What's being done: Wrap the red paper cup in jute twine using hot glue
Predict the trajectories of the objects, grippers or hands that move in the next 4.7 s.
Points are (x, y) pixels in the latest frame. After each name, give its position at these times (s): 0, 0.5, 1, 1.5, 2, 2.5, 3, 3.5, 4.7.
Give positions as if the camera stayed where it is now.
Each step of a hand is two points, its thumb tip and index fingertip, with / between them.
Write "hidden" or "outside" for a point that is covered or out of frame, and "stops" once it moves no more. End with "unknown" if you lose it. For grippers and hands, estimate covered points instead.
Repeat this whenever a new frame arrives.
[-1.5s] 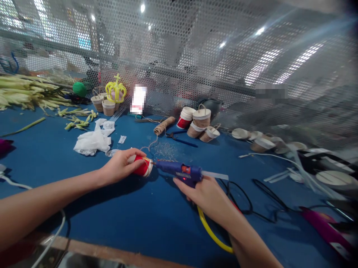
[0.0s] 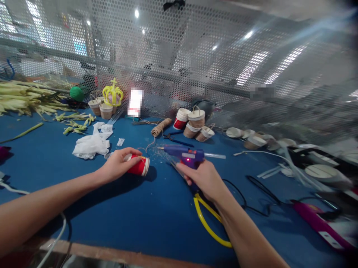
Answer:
red paper cup: (138, 165) (138, 162) (148, 180) (143, 177) (142, 179) (142, 180) (143, 181) (144, 180) (137, 165)
jute twine strand: (148, 145) (148, 145) (155, 150) (161, 161) (160, 166) (160, 167) (159, 167) (159, 165) (151, 147)
left hand: (141, 158)/(141, 157) (140, 157)/(141, 155) (146, 183)/(153, 178) (149, 170)/(148, 164) (147, 170)/(146, 166) (148, 171)/(147, 168) (148, 173)/(149, 169) (146, 174)/(148, 170) (140, 152)/(139, 151)
right hand: (178, 163)/(184, 168) (188, 149)/(197, 162) (149, 156)/(141, 161) (163, 149)/(160, 153) (162, 150)/(159, 155) (162, 150)/(159, 156) (160, 152)/(157, 158) (157, 157)/(155, 164) (152, 164)/(152, 171)

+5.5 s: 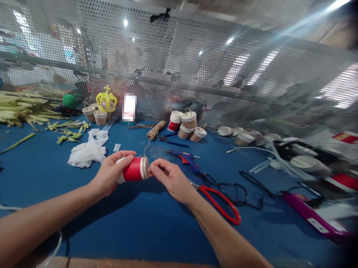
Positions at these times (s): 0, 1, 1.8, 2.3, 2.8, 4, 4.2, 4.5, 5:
left hand: (135, 155)/(135, 155) (132, 151)/(131, 151) (137, 163)/(138, 160) (137, 163)/(139, 161) (138, 163)/(139, 161) (137, 166)/(141, 162) (137, 163)/(138, 161) (138, 164)/(139, 161) (136, 156)/(137, 146)
right hand: (150, 166)/(152, 174) (151, 173)/(153, 169) (149, 177)/(148, 180) (150, 178)/(148, 181) (149, 176)/(147, 179) (150, 176)/(148, 181) (149, 175)/(147, 179) (148, 179)/(147, 180) (151, 175)/(149, 178)

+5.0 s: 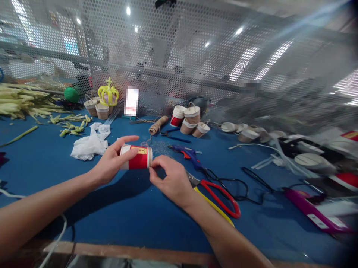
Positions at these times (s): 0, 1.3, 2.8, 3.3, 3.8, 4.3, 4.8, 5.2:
red paper cup: (137, 157) (146, 178) (146, 182) (141, 173) (136, 165) (136, 162) stops
blue hot glue gun: (189, 152) (189, 152) (190, 153) (188, 143) (186, 149) (180, 162) (175, 163) (172, 164)
jute twine strand: (147, 141) (149, 151) (141, 141) stops
left hand: (139, 149)/(139, 140) (149, 180)/(154, 170) (147, 175)/(153, 175) (144, 164)/(146, 165) (142, 152)/(141, 155) (140, 155)/(140, 151) stops
right hand: (153, 168)/(151, 171) (155, 159)/(142, 163) (181, 145)/(187, 152) (186, 152)/(190, 150) (174, 160)/(173, 163) (171, 171)/(177, 178) unknown

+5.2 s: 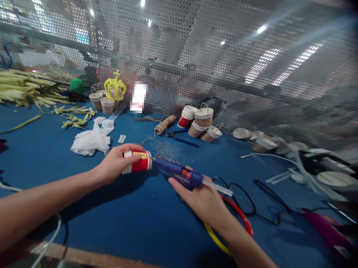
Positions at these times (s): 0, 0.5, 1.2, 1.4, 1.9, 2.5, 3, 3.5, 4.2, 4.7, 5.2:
right hand: (171, 178)/(170, 174) (172, 177)/(174, 184) (173, 179)/(175, 188) (173, 178)/(172, 183) (173, 177)/(171, 179) (173, 180)/(172, 184) (175, 178)/(171, 183) (174, 183)/(174, 187) (173, 181)/(175, 186) (174, 183)/(174, 186) (174, 183)/(177, 192)

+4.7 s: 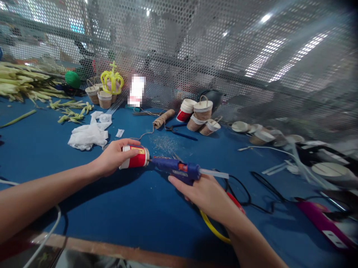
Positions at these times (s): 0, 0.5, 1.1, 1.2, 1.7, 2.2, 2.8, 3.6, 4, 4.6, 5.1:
blue hot glue gun: (178, 167) (178, 168) (183, 165) (182, 165) (179, 166) (178, 166) (179, 164) (184, 159) (180, 163) (180, 166) (177, 168)
left hand: (141, 150)/(140, 145) (142, 149)/(141, 145) (143, 154)/(143, 147) (143, 154)/(143, 147) (143, 155)/(144, 148) (144, 155)/(143, 148) (143, 156)/(144, 149) (141, 158)/(144, 145) (144, 155)/(144, 153) stops
right hand: (172, 175)/(172, 178) (172, 175)/(174, 183) (174, 172)/(175, 177) (173, 172)/(173, 177) (172, 173)/(170, 176) (172, 173)/(172, 176) (171, 171)/(176, 180) (172, 166)/(187, 185) (169, 171)/(183, 187) (172, 173)/(178, 184) (172, 172)/(173, 181)

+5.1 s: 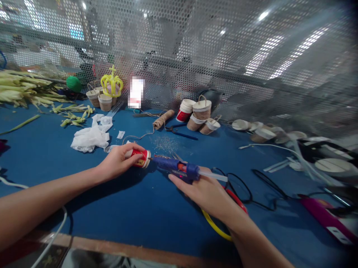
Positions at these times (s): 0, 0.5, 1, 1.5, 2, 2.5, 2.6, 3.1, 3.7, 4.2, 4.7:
blue hot glue gun: (178, 167) (178, 167) (178, 163) (179, 162) (178, 160) (178, 159) (177, 159) (177, 159) (179, 166) (179, 168) (180, 164)
right hand: (173, 172)/(174, 180) (172, 173)/(174, 178) (172, 170)/(179, 181) (172, 170)/(179, 180) (171, 168)/(175, 178) (171, 168)/(183, 185) (171, 168)/(183, 184) (171, 167)/(183, 183) (173, 173)/(187, 189) (172, 175)/(176, 185) (172, 171)/(181, 184)

